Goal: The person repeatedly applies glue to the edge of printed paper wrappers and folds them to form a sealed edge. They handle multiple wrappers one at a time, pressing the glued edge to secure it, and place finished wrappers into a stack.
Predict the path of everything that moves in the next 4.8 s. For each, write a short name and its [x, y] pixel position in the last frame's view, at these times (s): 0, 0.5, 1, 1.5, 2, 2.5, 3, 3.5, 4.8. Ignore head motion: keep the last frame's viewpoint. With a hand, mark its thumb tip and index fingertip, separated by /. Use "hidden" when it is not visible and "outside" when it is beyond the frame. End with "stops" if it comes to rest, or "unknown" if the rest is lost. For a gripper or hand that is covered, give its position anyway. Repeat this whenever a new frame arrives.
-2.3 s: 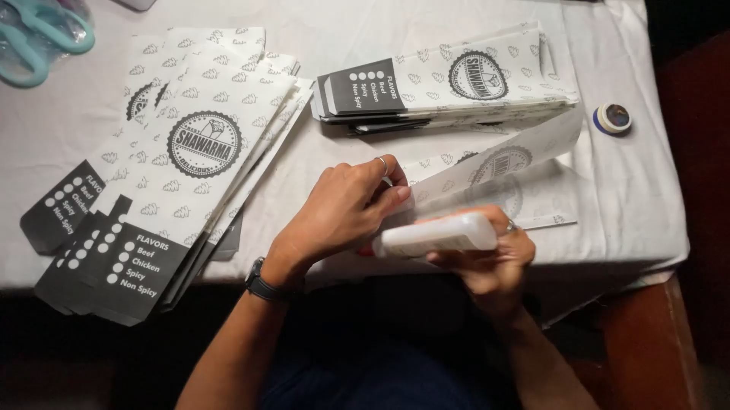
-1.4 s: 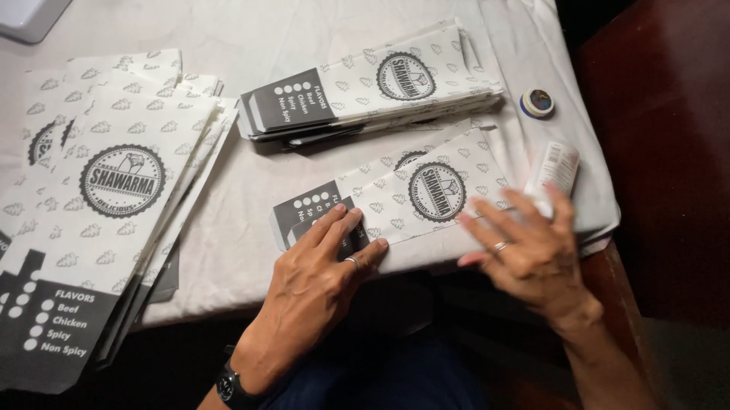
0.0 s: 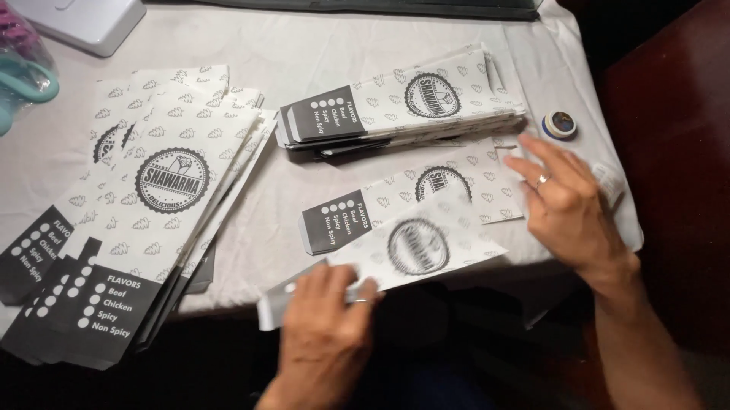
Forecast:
white glue bottle with red nozzle: [607, 184] [586, 202] [619, 200] [564, 207] [535, 211] [336, 232] [555, 200] [494, 213] [494, 213]
printed shawarma paper wrapper: [386, 260] [141, 213] stops
printed shawarma paper wrapper: [405, 194] [405, 194] [411, 202] [413, 208] [408, 205] [409, 194] [404, 202] stops
left hand: [373, 284]/[366, 284] [105, 244]/[80, 217] [367, 246]/[364, 224] [345, 200]/[331, 201] [345, 193]/[336, 200] [346, 189]/[341, 197] [370, 249]/[356, 229] [325, 241]/[342, 238] [337, 241]/[351, 243]
right hand: [522, 183]/[507, 156] [587, 179]/[605, 159] [642, 205]/[673, 187] [563, 210]/[606, 197] [539, 213]/[581, 202] [361, 245]/[393, 211] [575, 177]/[589, 159] [489, 219]/[477, 212] [455, 209]/[456, 201]

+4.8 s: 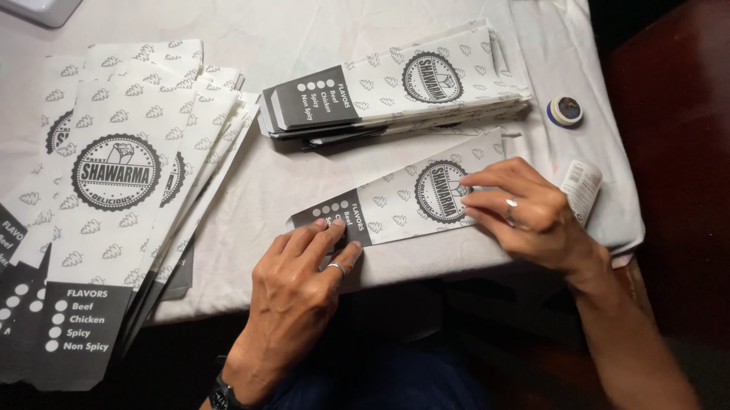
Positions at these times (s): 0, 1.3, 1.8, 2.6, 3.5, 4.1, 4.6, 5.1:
white glue bottle with red nozzle: [578, 191] [578, 191] [578, 191] [578, 191] [572, 208] [602, 216] [613, 213] [464, 248]
printed shawarma paper wrapper: [411, 202] [409, 206] [409, 207] [403, 269] [93, 208] stops
printed shawarma paper wrapper: [399, 85] [399, 85] [399, 85] [399, 85] [417, 211] [420, 216] [420, 215] [424, 203]
left hand: [337, 246]/[353, 248] [336, 246]/[306, 201] [324, 254]/[304, 200] [351, 288]/[379, 259] [374, 265]/[366, 244] [345, 221]/[343, 224] [345, 220]/[343, 225] [342, 210]/[345, 213]
right hand: [464, 210]/[467, 202] [489, 224]/[499, 133] [502, 219]/[498, 149] [515, 130]/[510, 119] [570, 197]/[624, 163] [599, 223]/[652, 202] [607, 214]/[657, 199] [469, 254]/[497, 226]

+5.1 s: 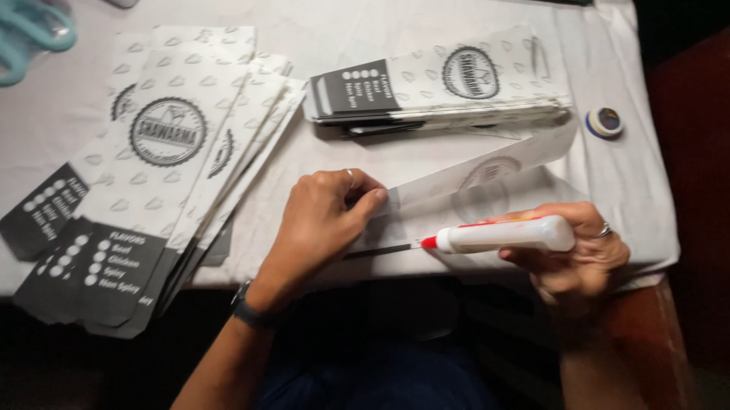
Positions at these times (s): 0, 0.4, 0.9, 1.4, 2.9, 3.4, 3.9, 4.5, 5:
white glue bottle with red nozzle: [504, 236] [387, 244] [610, 206] [635, 190] stops
printed shawarma paper wrapper: [454, 199] [454, 188] [449, 207] [448, 207] [447, 208] [448, 210] [445, 210] [397, 213] [265, 191]
printed shawarma paper wrapper: [439, 81] [439, 81] [439, 81] [439, 81] [439, 81] [439, 81] [439, 81] [439, 81] [464, 161]
left hand: [379, 195]/[379, 199] [376, 193]/[379, 200] [395, 250]/[398, 241] [395, 245]/[398, 244] [400, 250]/[393, 256] [388, 233]/[349, 189] [379, 247]/[331, 195] [353, 262]/[370, 227] [194, 203]/[161, 172]
right hand: [501, 248]/[531, 224] [405, 255]/[435, 220] [620, 190]/[657, 164] [532, 231]/[524, 224] [495, 238]/[492, 144] [501, 238]/[502, 143] [477, 300]/[497, 207] [527, 147]/[528, 112] [539, 208]/[507, 174]

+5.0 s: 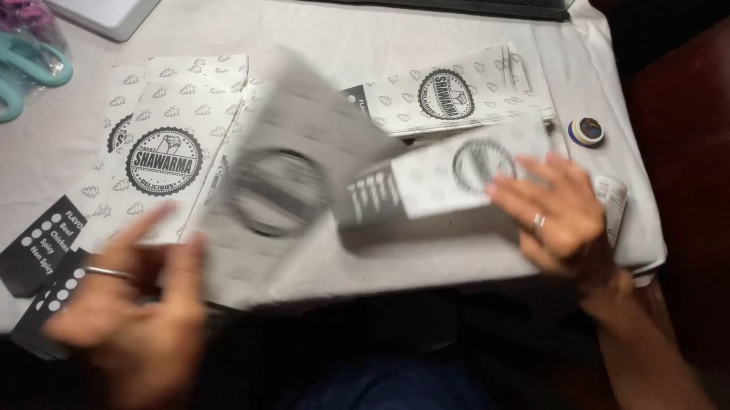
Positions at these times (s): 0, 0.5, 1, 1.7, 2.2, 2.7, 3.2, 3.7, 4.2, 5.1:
white glue bottle with red nozzle: [610, 211] [598, 218] [628, 241] [625, 230] [431, 259] [606, 203] stops
printed shawarma paper wrapper: [260, 214] [178, 212] stops
printed shawarma paper wrapper: [452, 177] [442, 223] [440, 225] [445, 222] [446, 210] [437, 223] [438, 219] [440, 220] [438, 222] [436, 226]
left hand: [190, 231]/[157, 202] [363, 265]/[348, 236] [370, 229]/[372, 228] [372, 218]/[366, 222] [373, 205]/[374, 210] [388, 267]/[386, 259] [386, 264]/[383, 259] [387, 263]/[383, 262] [387, 272]/[384, 264] [340, 277]/[345, 266]
right hand: [527, 219]/[494, 187] [597, 219]/[652, 185] [622, 253]/[705, 247] [618, 238]/[683, 224] [416, 268]/[431, 236] [615, 207]/[655, 196] [517, 240]/[512, 233] [516, 236]/[513, 234] [494, 249]/[488, 157] [501, 252]/[494, 158]

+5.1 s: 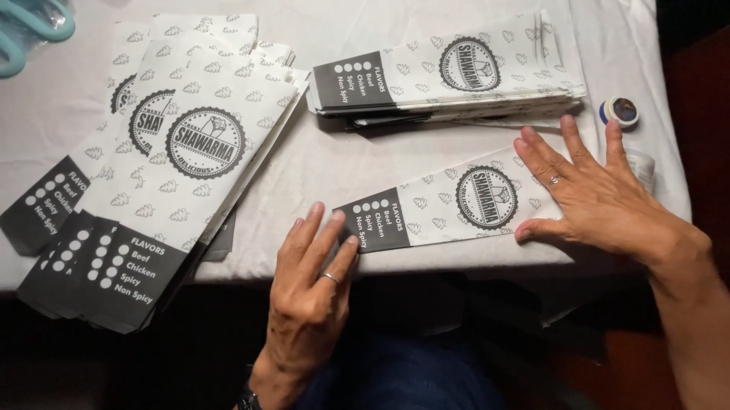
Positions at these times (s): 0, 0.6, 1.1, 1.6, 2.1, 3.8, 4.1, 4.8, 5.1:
white glue bottle with red nozzle: [639, 174] [639, 174] [639, 174] [639, 174] [639, 174] [624, 220] [485, 227] [616, 199] [605, 216]
printed shawarma paper wrapper: [452, 206] [452, 205] [450, 205] [452, 208] [199, 152] stops
printed shawarma paper wrapper: [435, 71] [435, 71] [435, 71] [435, 71] [448, 199] [450, 193] [455, 181] [451, 194] [449, 191]
left hand: [349, 254]/[354, 242] [356, 244]/[355, 246] [387, 235]/[349, 187] [440, 244]/[472, 204] [149, 167]/[94, 114] [379, 178]/[366, 179] [381, 172]/[371, 174] [387, 239]/[392, 229] [383, 237]/[385, 228]
right hand: [517, 238]/[517, 138] [515, 234]/[516, 137] [513, 236]/[519, 139] [495, 121]/[491, 69] [507, 234]/[499, 215] [613, 228]/[649, 236] [473, 234]/[502, 229] [620, 187]/[662, 171] [532, 226]/[527, 216]

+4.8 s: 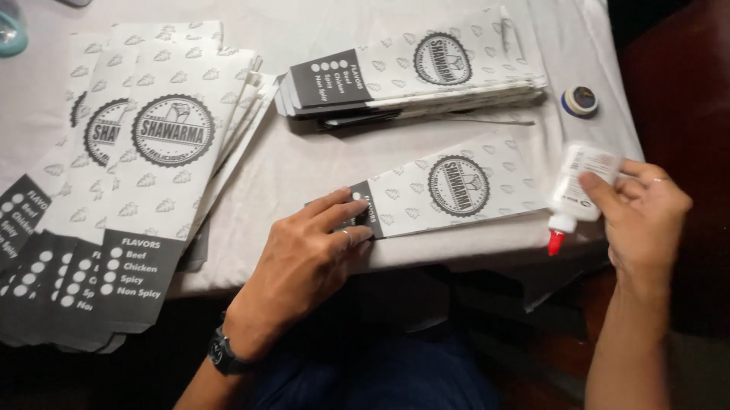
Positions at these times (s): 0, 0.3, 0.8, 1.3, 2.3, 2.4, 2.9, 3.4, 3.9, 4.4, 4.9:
white glue bottle with red nozzle: [581, 190] [562, 211] [562, 211] [562, 211] [562, 211] [562, 211] [562, 211] [562, 211] [634, 178] [567, 203] [595, 199]
printed shawarma paper wrapper: [425, 196] [423, 193] [424, 194] [424, 200] [421, 201] [419, 201] [423, 223] [164, 191] [159, 185] stops
printed shawarma paper wrapper: [408, 67] [408, 67] [408, 67] [408, 67] [408, 67] [408, 67] [408, 65] [417, 194] [418, 195] [422, 194] [415, 191]
left hand: [366, 245]/[370, 234] [363, 243]/[364, 234] [365, 236]/[364, 239] [360, 250]/[362, 242] [336, 243]/[303, 196] [321, 253]/[293, 200] [407, 243]/[426, 209] [125, 197]/[69, 149] [354, 234]/[367, 220] [351, 192]/[339, 197] [347, 191]/[341, 198]
right hand: [586, 178]/[623, 161] [506, 221]/[500, 212] [495, 213]/[496, 212] [505, 218]/[483, 140] [501, 224]/[487, 130] [501, 226]/[487, 129] [458, 110]/[445, 75] [477, 221]/[472, 202] [624, 188]/[632, 184] [541, 221]/[580, 209] [582, 216]/[653, 200]

